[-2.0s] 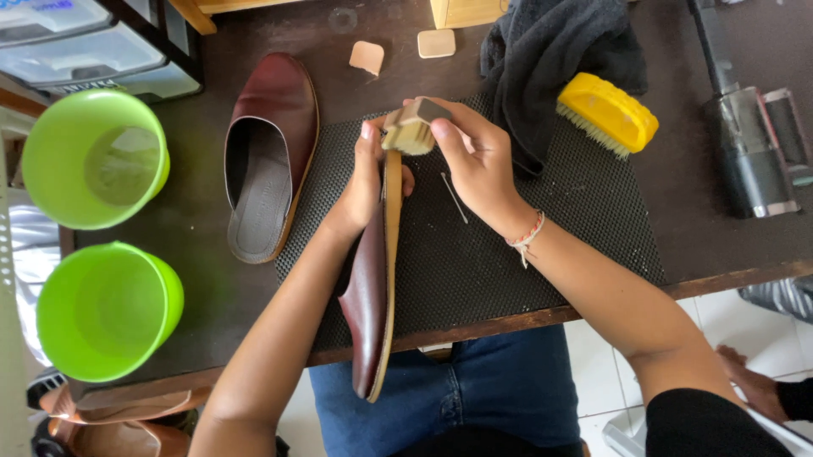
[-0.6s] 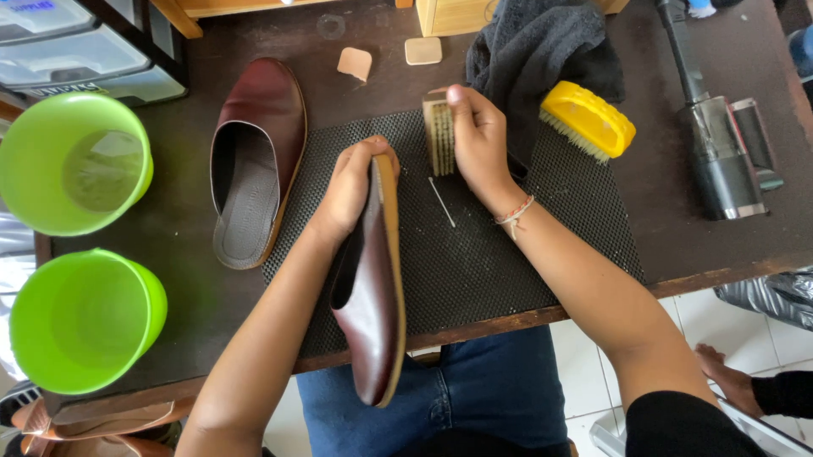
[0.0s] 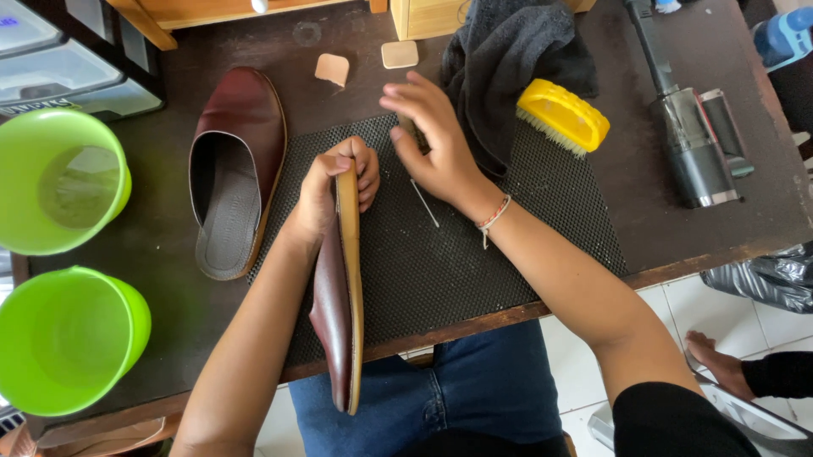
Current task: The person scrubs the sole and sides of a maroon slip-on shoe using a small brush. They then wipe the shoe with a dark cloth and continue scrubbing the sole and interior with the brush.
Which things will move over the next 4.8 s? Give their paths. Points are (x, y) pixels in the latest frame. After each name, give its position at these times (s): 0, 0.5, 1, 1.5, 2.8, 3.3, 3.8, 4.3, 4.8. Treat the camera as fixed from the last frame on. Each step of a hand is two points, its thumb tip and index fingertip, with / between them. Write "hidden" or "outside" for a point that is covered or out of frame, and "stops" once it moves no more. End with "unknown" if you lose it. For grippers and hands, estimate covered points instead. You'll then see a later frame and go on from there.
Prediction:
maroon slip-on shoe: (339, 286) (330, 285) (344, 286) (394, 277) (379, 265) (385, 273) (392, 272) (399, 254) (379, 232)
dark gray cloth: (508, 70) (508, 70) (510, 56) (461, 86) (445, 97) (455, 89) (453, 89) (457, 85) (467, 73)
left hand: (348, 161)/(357, 171) (336, 157)/(351, 172) (355, 157)/(361, 174) (371, 153)/(387, 168) (342, 129)/(362, 151) (352, 136)/(370, 159) (331, 141)/(359, 134) (334, 142)/(398, 150) (362, 159)/(430, 187)
right hand: (396, 125)/(381, 101) (389, 138)/(375, 119) (467, 99)/(486, 105) (450, 123)/(454, 129) (380, 174)/(379, 171) (381, 159)/(381, 161) (378, 164)/(368, 153) (384, 145)/(374, 133) (410, 115)/(404, 106)

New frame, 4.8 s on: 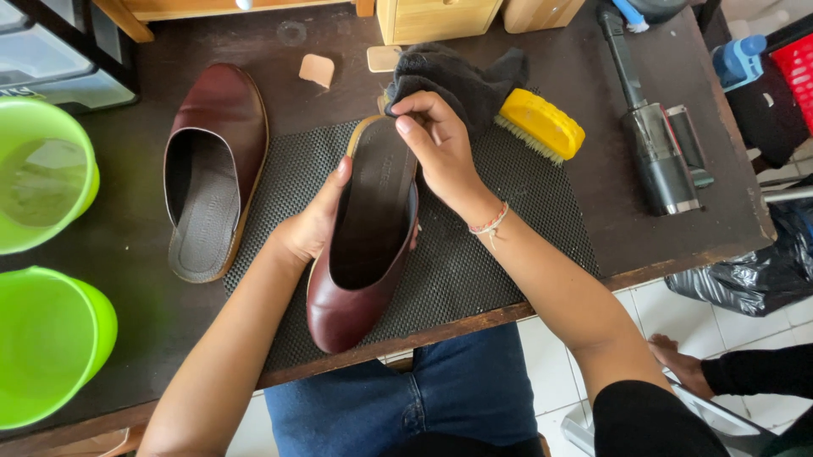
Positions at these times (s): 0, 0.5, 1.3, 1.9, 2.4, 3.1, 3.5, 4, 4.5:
maroon slip-on shoe: (365, 235) (367, 239) (373, 254) (374, 260) (373, 260) (371, 255) (376, 255) (375, 253) (369, 252)
dark gray cloth: (455, 81) (456, 85) (457, 84) (440, 93) (447, 98) (442, 94) (454, 90) (453, 86) (443, 90)
left hand: (349, 162)/(415, 191) (343, 165)/(418, 179) (385, 188)/(389, 174) (382, 170)/(387, 157) (384, 181)/(397, 163) (375, 166)/(384, 162) (382, 178)/(383, 165) (386, 182)/(386, 169) (379, 189)/(388, 178)
right hand: (398, 120)/(392, 111) (400, 122)/(392, 106) (418, 125)/(411, 104) (374, 184)/(363, 173) (400, 138)/(373, 119) (379, 156)/(373, 141) (381, 144)/(383, 127) (396, 125)/(392, 125) (422, 100)/(419, 98)

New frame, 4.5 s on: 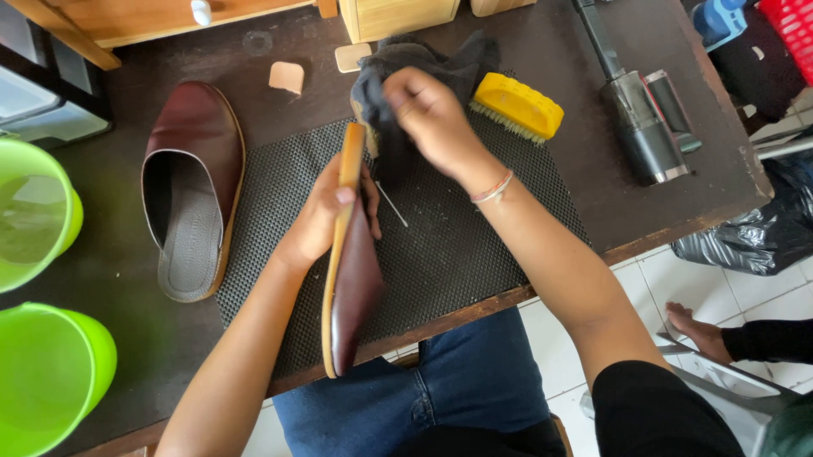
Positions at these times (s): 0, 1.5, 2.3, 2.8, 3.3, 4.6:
maroon slip-on shoe: (352, 254) (315, 232) (349, 225) stops
small wooden brush: (370, 129) (371, 123) (332, 169) (319, 181) (322, 197) (307, 190)
dark gray cloth: (413, 83) (453, 73) stops
left hand: (354, 190)/(366, 178) (291, 146)/(354, 141) (324, 150)/(311, 128) (314, 157)/(308, 125) (331, 152)/(302, 131) (312, 146)/(298, 134)
right hand: (391, 95)/(389, 94) (376, 167)/(368, 84) (363, 207)/(339, 112) (335, 223)/(325, 122) (363, 217)/(323, 140) (333, 231)/(306, 149)

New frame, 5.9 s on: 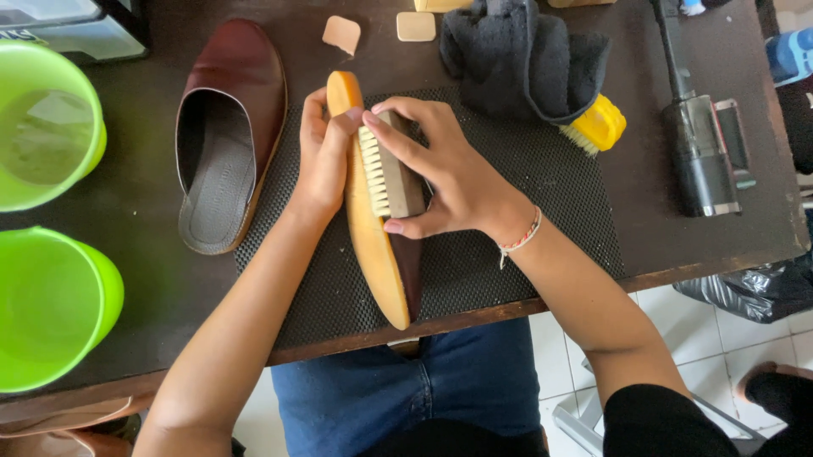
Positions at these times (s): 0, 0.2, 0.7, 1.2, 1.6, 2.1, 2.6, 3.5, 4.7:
small wooden brush: (390, 166) (392, 161) (392, 193) (372, 168) (399, 201) (383, 170) (380, 184) (405, 271) (382, 339)
right hand: (384, 227)/(367, 119) (387, 222)/(374, 114) (391, 247)/(366, 143) (369, 225)/(363, 117) (397, 250)/(364, 152) (375, 227)/(360, 130) (376, 229)/(358, 129) (401, 325)/(379, 233) (395, 397)/(367, 325)

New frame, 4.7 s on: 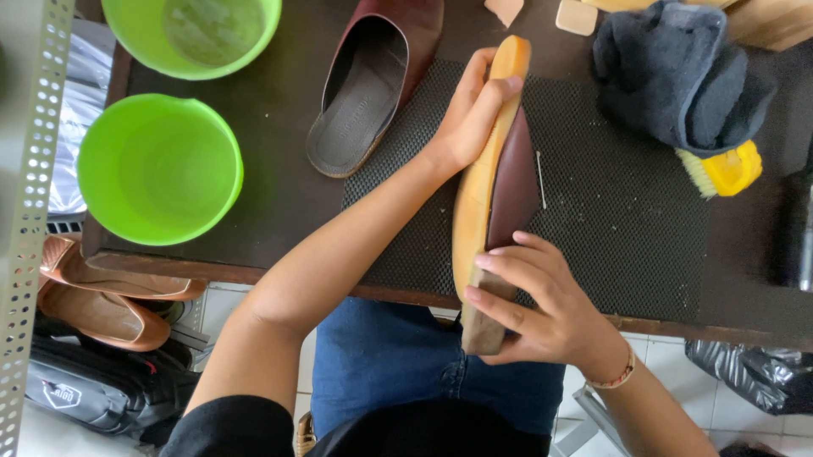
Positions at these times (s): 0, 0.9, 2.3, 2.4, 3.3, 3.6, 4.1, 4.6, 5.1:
maroon slip-on shoe: (494, 175) (488, 175) (493, 175) (492, 174) (469, 169) (465, 160) stops
small wooden brush: (488, 305) (540, 179) (512, 249) (478, 298) (482, 296) (484, 259) (484, 256) (500, 232) (471, 265)
left hand: (513, 82)/(513, 65) (510, 81)/(514, 71) (509, 82)/(511, 71) (508, 83)/(510, 73) (502, 61)/(531, 57) (472, 51)/(511, 43) (459, 56)/(502, 33) stops
right hand: (483, 362)/(481, 287) (503, 238)/(540, 151) (482, 309)/(514, 248) (466, 339)/(486, 285) (453, 334)/(503, 273) (459, 290)/(503, 228) (461, 280)/(507, 215) (482, 257)/(527, 210) (443, 294)/(498, 238)

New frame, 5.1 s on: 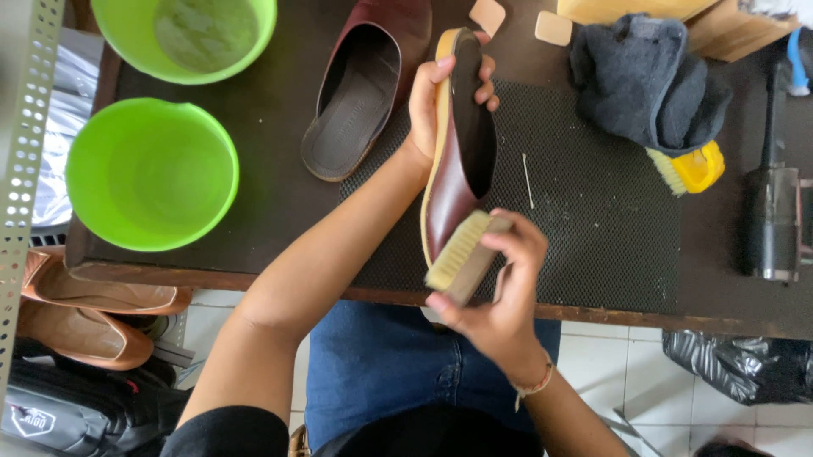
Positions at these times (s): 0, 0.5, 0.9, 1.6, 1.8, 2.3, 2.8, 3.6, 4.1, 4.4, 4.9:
maroon slip-on shoe: (457, 155) (456, 156) (455, 155) (467, 168) (468, 180) (460, 187) (446, 182) (449, 178) (456, 174) (462, 168) (455, 153)
small wooden brush: (466, 258) (492, 212) (453, 262) (542, 226) (557, 188) (538, 157) (475, 218) (452, 237) (488, 163) (459, 231) (489, 210)
left hand: (451, 59)/(486, 40) (451, 61)/(486, 42) (453, 60)/(500, 41) (487, 46)/(534, 81) (498, 62)/(536, 98) (491, 69)/(521, 92) (492, 48)/(501, 100) (494, 45)/(501, 102) (494, 46)/(504, 98) (493, 47)/(507, 98) (453, 28)/(491, 75)
right hand: (440, 287)/(492, 231) (469, 243)/(512, 200) (433, 291)/(475, 230) (521, 270)/(573, 182) (527, 238)/(590, 146) (498, 207)/(560, 118) (443, 272)/(480, 159) (428, 284)/(438, 183) (453, 234)/(467, 150) (448, 279)/(429, 220) (450, 246)/(467, 211)

